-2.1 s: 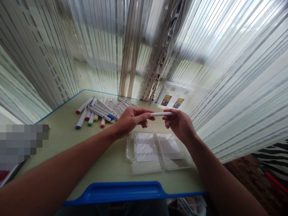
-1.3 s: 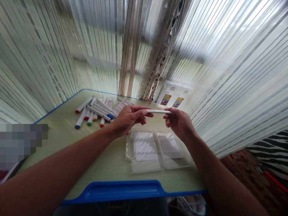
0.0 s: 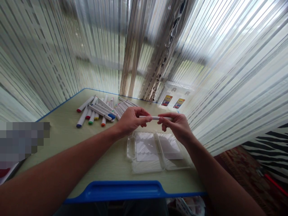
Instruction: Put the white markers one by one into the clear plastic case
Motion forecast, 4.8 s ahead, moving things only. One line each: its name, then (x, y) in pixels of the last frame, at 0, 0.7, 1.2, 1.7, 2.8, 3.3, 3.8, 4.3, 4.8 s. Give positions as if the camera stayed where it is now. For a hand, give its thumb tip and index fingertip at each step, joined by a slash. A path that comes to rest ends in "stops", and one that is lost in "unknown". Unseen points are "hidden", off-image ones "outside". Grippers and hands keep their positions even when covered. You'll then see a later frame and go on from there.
white marker with lime-green end: (156, 118) (156, 115) (157, 112) (157, 111) (155, 114) (157, 121) (158, 118) (157, 113) (158, 111)
left hand: (156, 119)/(151, 120) (152, 114)/(154, 114) (149, 109)/(150, 112) (145, 108)/(151, 109) (155, 116)/(150, 114) (157, 123)/(154, 121) (156, 118)/(155, 119) (150, 109)/(152, 113) (148, 111)/(154, 110)
right hand: (159, 119)/(158, 117) (163, 114)/(159, 113) (168, 110)/(162, 110) (171, 108)/(164, 109) (162, 115)/(161, 114) (155, 125)/(158, 121) (160, 117)/(160, 117) (169, 110)/(161, 112) (171, 108)/(165, 110)

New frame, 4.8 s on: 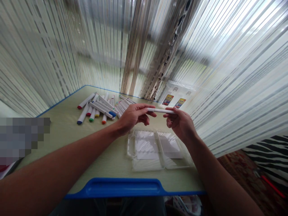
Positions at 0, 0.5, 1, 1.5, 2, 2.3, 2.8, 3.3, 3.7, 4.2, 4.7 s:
white marker with lime-green end: (160, 110) (160, 112) (160, 113) (159, 114) (158, 119) (159, 117) (157, 111) (156, 110) (158, 110) (157, 112) (157, 119)
left hand: (150, 110)/(155, 108) (153, 112)/(158, 111) (153, 114)/(154, 113) (155, 116)/(153, 115) (158, 123)/(154, 122) (158, 120)/(155, 119) (149, 108)/(150, 111) (147, 104)/(149, 109) (147, 104)/(152, 107) (150, 110)/(151, 111) (159, 121)/(154, 120)
right hand: (173, 108)/(166, 110) (173, 108)/(168, 110) (172, 108)/(166, 111) (169, 111)/(163, 112) (155, 123)/(159, 120) (158, 119)/(160, 118) (167, 112)/(163, 111) (169, 110)/(163, 110) (170, 109)/(166, 109) (168, 111)/(165, 112) (159, 121)/(165, 120)

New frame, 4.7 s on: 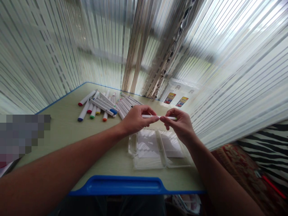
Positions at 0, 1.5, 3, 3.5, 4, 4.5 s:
white marker with lime-green end: (159, 117) (162, 108) (159, 116) (159, 118) (157, 113) (157, 111)
left hand: (161, 119)/(156, 118) (149, 106)/(155, 106) (159, 118)/(155, 117) (162, 121)/(156, 120) (156, 113)/(155, 113) (155, 109)/(154, 111)
right hand: (161, 120)/(167, 119) (177, 105)/(171, 106) (161, 118)/(161, 116) (158, 121)/(161, 120) (165, 113)/(162, 113) (171, 110)/(164, 109)

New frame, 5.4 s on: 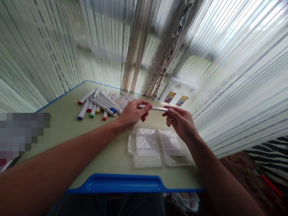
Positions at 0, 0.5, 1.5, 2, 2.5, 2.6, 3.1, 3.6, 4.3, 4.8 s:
white marker with lime-green end: (156, 108) (155, 106) (161, 115) (162, 117) (157, 112) (155, 108) (159, 118) (159, 120) (157, 108) (157, 128)
left hand: (154, 106)/(152, 108) (143, 100)/(148, 101) (163, 119)/(164, 116) (163, 121)/(164, 117) (159, 112)/(158, 112) (154, 106)/(151, 106) (153, 118)/(153, 116) (154, 120)/(155, 119) (149, 102)/(150, 105) (154, 111)/(154, 112)
right hand: (168, 110)/(164, 108) (168, 110)/(164, 109) (157, 120)/(156, 118) (158, 120)/(156, 118) (157, 121)/(157, 117) (161, 116)/(161, 113) (160, 126)/(161, 116) (158, 130)/(160, 118) (168, 110)/(170, 113) (155, 125)/(152, 120)

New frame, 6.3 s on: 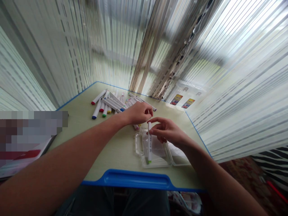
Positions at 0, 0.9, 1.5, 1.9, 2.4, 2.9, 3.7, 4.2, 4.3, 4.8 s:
white marker with lime-green end: (149, 142) (145, 147) stops
left hand: (147, 116)/(152, 118) (146, 121)/(151, 122) (145, 130)/(147, 124) (143, 132)/(145, 126) (140, 126)/(144, 128) (140, 127)/(145, 127) (140, 127)/(145, 129) (140, 126)/(145, 129) (140, 126)/(145, 128) (142, 102)/(144, 102)
right hand: (148, 132)/(147, 124) (147, 141)/(147, 131) (146, 159)/(144, 133) (146, 160)/(142, 136) (146, 161)/(143, 132) (147, 162)/(143, 132) (147, 165)/(142, 134) (147, 165)/(142, 134) (147, 162)/(143, 133) (162, 122)/(159, 120)

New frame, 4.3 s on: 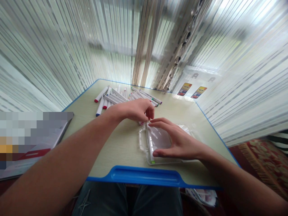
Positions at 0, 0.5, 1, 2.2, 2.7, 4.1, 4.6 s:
white marker: hidden hidden hidden (164, 100) (164, 101) (175, 105) (176, 104)
left hand: (145, 121)/(151, 123) (145, 95)/(147, 95) (118, 99)/(125, 100) (166, 95)/(162, 92) (161, 95)/(159, 97) (170, 104)/(171, 104) (170, 106)/(171, 102)
right hand: (154, 158)/(147, 128) (168, 115)/(165, 114) (169, 112)/(166, 113) (171, 114)/(164, 117) (171, 111)/(169, 111) (186, 102)/(186, 104) (186, 102)/(185, 104)

